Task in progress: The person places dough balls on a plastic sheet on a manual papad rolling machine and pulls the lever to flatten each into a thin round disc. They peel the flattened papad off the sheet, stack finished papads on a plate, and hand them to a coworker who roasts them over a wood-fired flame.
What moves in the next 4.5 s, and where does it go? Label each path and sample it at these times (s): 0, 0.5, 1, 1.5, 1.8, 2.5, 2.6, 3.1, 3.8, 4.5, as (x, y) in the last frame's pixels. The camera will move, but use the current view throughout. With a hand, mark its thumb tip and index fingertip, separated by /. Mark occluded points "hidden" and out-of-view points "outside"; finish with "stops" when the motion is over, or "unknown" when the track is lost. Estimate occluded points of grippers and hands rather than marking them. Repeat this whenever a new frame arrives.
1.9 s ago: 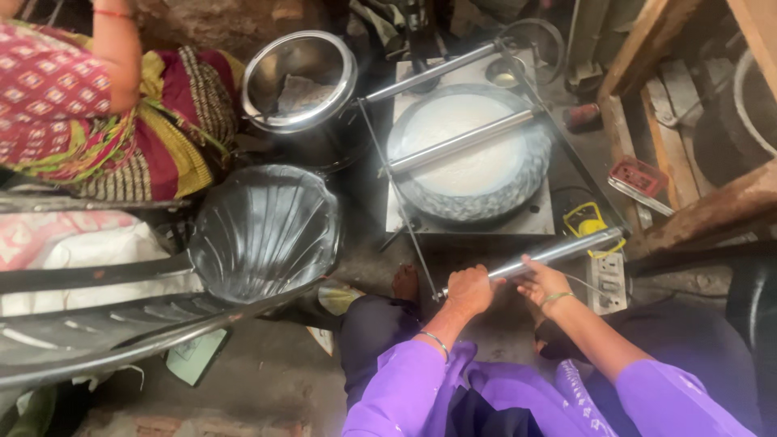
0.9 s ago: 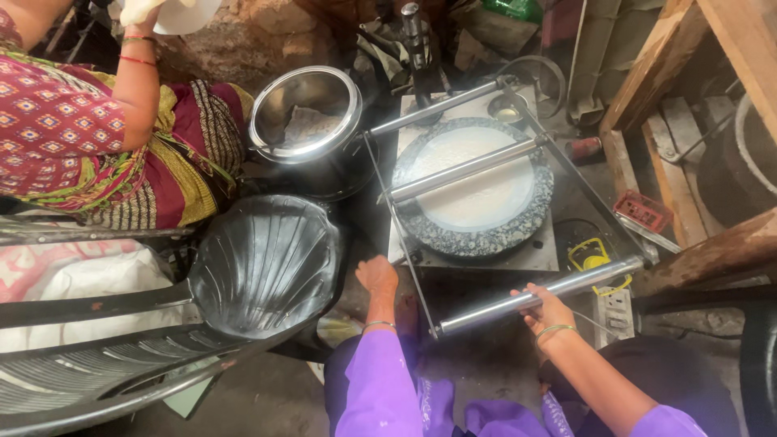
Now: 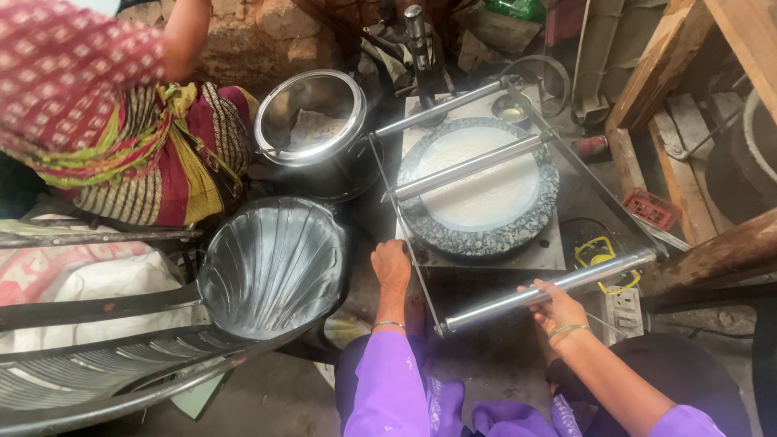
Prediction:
round translucent plastic sheet: (477, 178) (477, 178) (477, 180) (473, 178) (473, 177) (478, 182) (480, 184) (475, 201) (426, 201) (433, 195)
round translucent plastic sheet: hidden hidden hidden hidden hidden hidden hidden (523, 222) (514, 130) (268, 222)
flattened papad disc: (475, 180) (475, 180) (474, 183) (471, 182) (468, 182) (474, 188) (477, 191) (499, 211) (517, 137) (281, 220)
left hand: (408, 245)/(405, 243) (402, 245)/(398, 236) (460, 234)/(452, 225) (454, 228)/(448, 222) (479, 232)/(472, 227) (494, 214)/(497, 210) (494, 215)/(495, 217) (499, 219)/(495, 221) (397, 237)/(392, 241) (406, 221)/(406, 226)
right hand: (540, 284)/(538, 285) (559, 286)/(562, 284) (518, 186)/(528, 192) (525, 183)/(538, 188) (520, 178)/(527, 185) (515, 193)/(522, 194) (513, 200)/(519, 203) (541, 211)/(541, 217) (517, 62)/(532, 40) (299, 167)/(304, 160)

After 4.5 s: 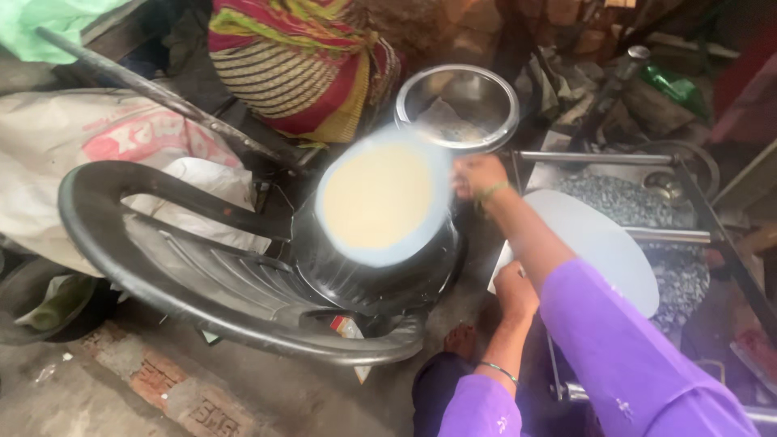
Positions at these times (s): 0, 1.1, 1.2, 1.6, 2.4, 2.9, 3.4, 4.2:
round translucent plastic sheet: (589, 249) (618, 326) (614, 327) (598, 335) (573, 318) (574, 284) (594, 282) (596, 283)
round translucent plastic sheet: (384, 197) outside stops
flattened papad disc: (379, 197) outside stops
small steel oil bowl: (668, 194) (668, 194) (668, 194) (660, 198) outside outside outside outside
left hand: (537, 260)/(531, 264) (554, 309)/(551, 307) (548, 312)/(549, 309) (530, 323)/(533, 313) (528, 304)/(529, 294) (536, 290)/(537, 279) (561, 291)/(566, 288) (555, 295)/(554, 291)
right hand: (453, 159)/(456, 154) (694, 256)/(695, 258) (700, 228)/(697, 230) (696, 222)/(683, 202) outside outside outside outside

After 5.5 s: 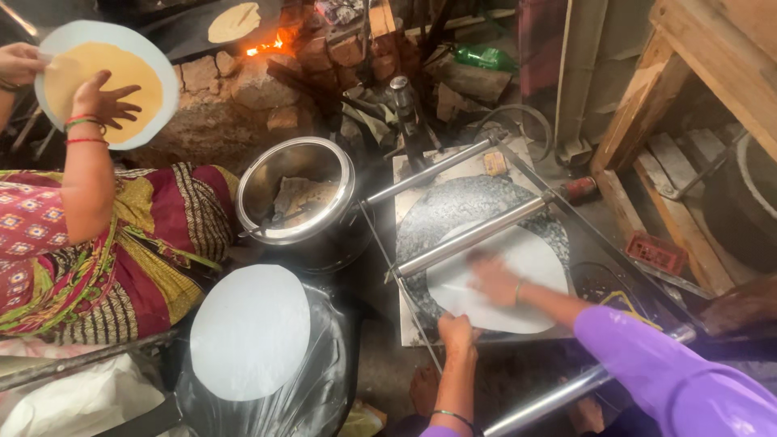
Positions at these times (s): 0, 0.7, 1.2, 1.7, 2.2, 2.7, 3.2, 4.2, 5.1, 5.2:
round translucent plastic sheet: (498, 277) (499, 282) (497, 273) (477, 242) (483, 247) (499, 257) stops
round translucent plastic sheet: outside outside outside outside outside outside outside outside outside (728, 320)
left hand: (466, 314)/(469, 300) (461, 315)/(464, 299) (460, 312)/(460, 293) (461, 294)/(448, 292) (460, 299)/(451, 292) (469, 300)/(465, 286) (509, 331)/(508, 315) outside (671, 372)/(647, 340) (628, 359)/(608, 328)
right hand: (472, 292)/(465, 268) (517, 327)/(512, 315) (547, 281)/(550, 283) (525, 262)/(525, 264) (524, 273)/(528, 277) outside outside outside outside outside

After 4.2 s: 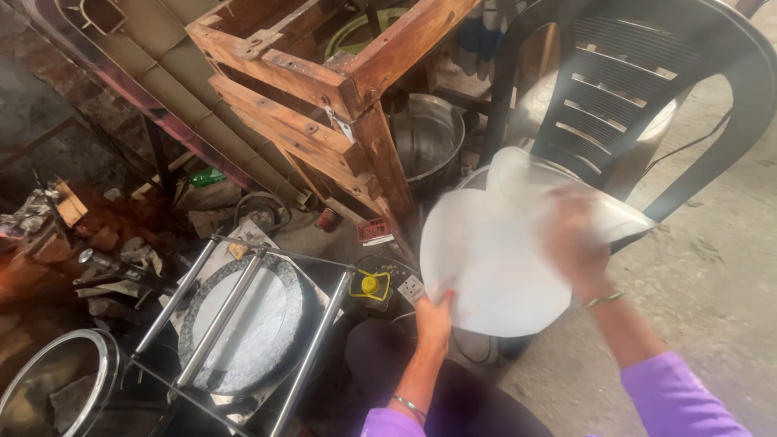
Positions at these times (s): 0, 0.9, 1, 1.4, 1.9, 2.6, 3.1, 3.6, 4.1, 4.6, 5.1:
round translucent plastic sheet: (239, 319) (239, 319) (239, 319) (239, 319) (239, 319) (239, 319) (239, 319) (239, 319) (239, 319) (239, 319) (255, 320)
round translucent plastic sheet: (495, 261) (329, 257) (310, 266) (270, 301) (239, 326) (200, 374) (198, 375) (182, 371) stops
dough ball: hidden hidden hidden hidden hidden (546, 263) (557, 241) (293, 298) hidden hidden hidden
left hand: (452, 288)/(446, 280) (315, 309)/(308, 301) (297, 321)/(291, 311) (267, 354)/(263, 345) (244, 379)/(240, 369) (220, 425)/(222, 416) (220, 420)/(220, 411) (211, 410)/(209, 404) (213, 413)/(217, 402) (218, 410)/(219, 401) (219, 410)/(222, 400)
right hand: (531, 240)/(532, 220) (546, 271)/(550, 266) (539, 278)/(542, 266) (495, 273)/(508, 262) (521, 277)/(525, 269) (538, 269)/(540, 263) (548, 229)/(541, 228) (300, 310)/(289, 304) (250, 333)/(256, 319) (247, 335)/(251, 327) (260, 347)/(260, 321)

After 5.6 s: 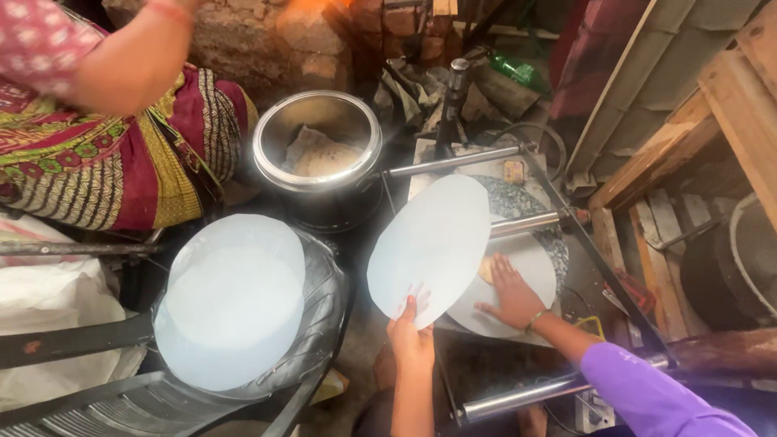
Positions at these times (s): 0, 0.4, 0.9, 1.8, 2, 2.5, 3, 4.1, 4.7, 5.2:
round translucent plastic sheet: (429, 251) (431, 250) (432, 252) (435, 251) (439, 253) (452, 259) (516, 299) (493, 295) stops
dough ball: (487, 269) (486, 274) (494, 271) (500, 271) (502, 271) (483, 243) stops
left hand: (411, 299)/(411, 288) (414, 295)/(414, 283) (414, 295)/(414, 283) (417, 294)/(413, 283) (417, 295)/(416, 283) (424, 295)/(417, 285) (449, 302)/(445, 295) (451, 298)/(452, 305) (448, 302)/(449, 314) (444, 300)/(453, 308)
right hand: (476, 298)/(492, 255) (486, 296)/(477, 266) (472, 302)/(476, 279) (462, 282)/(459, 259) (458, 284)/(462, 259) (507, 266)/(506, 262) (592, 341)/(586, 293) (530, 284)/(538, 290) (470, 311)/(475, 270) (490, 275)/(495, 255)

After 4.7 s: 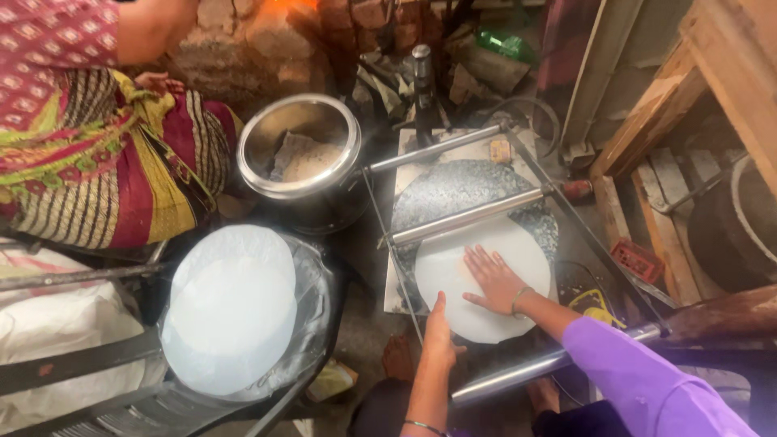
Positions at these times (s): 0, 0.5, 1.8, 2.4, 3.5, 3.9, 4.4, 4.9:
steel roller lever frame: (467, 217) (467, 217) (467, 217) (467, 217) (494, 230) (484, 225) (477, 229) (473, 232)
round translucent plastic sheet: (482, 278) (482, 277) (471, 232) stops
left hand: (440, 289)/(447, 300) (436, 287)/(450, 294) (429, 280)/(442, 286) (505, 316)/(497, 315) (515, 375)/(503, 366) (516, 378)/(507, 370) (528, 375)/(514, 365) (516, 364)/(510, 356)
right hand: (465, 296)/(467, 254) (482, 258)/(487, 237) (512, 243)/(515, 244) (584, 286)/(587, 282) (767, 335)/outside outside outside/(765, 345) outside

